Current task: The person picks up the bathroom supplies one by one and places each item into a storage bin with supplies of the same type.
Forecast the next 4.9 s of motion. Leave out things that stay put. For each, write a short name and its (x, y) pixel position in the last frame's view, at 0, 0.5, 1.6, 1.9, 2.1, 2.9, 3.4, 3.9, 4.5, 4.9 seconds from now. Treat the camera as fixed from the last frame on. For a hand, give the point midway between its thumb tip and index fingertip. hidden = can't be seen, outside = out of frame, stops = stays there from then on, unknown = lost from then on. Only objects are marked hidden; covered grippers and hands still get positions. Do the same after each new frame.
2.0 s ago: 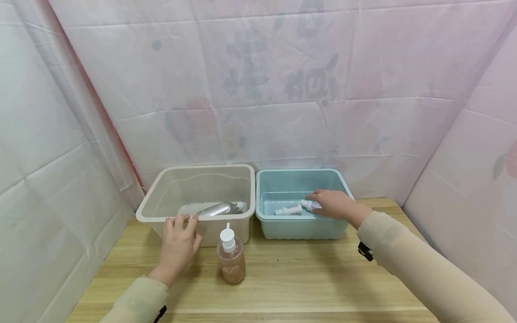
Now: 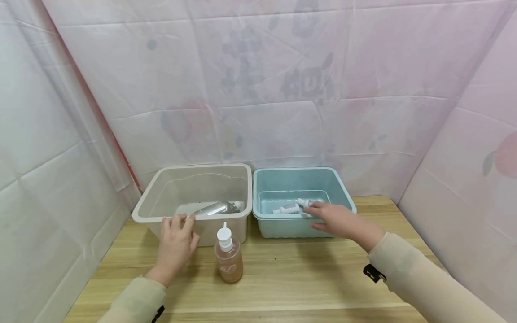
left hand: (196, 226) (196, 227) (196, 227) (196, 227) (195, 228) (194, 234) (192, 238) (192, 244) (198, 252) (201, 257)

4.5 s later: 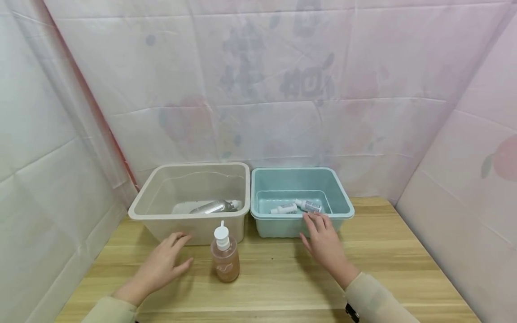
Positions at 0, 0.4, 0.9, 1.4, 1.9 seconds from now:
left hand: (194, 251) (197, 256) (203, 255) (211, 254) (221, 255)

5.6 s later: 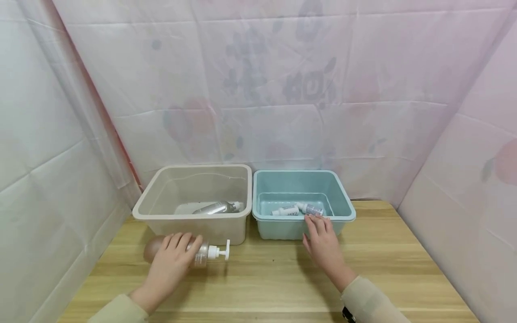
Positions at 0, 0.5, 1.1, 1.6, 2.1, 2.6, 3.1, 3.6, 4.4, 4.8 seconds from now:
pink pump bottle: (183, 251) (180, 250) (180, 249) (180, 245) (179, 240) (179, 237) (181, 234) (183, 234) (184, 228) (183, 226)
left hand: (198, 251) (196, 252) (197, 252) (195, 248) (195, 242) (196, 238) (196, 236) (196, 234) (197, 228) (199, 228)

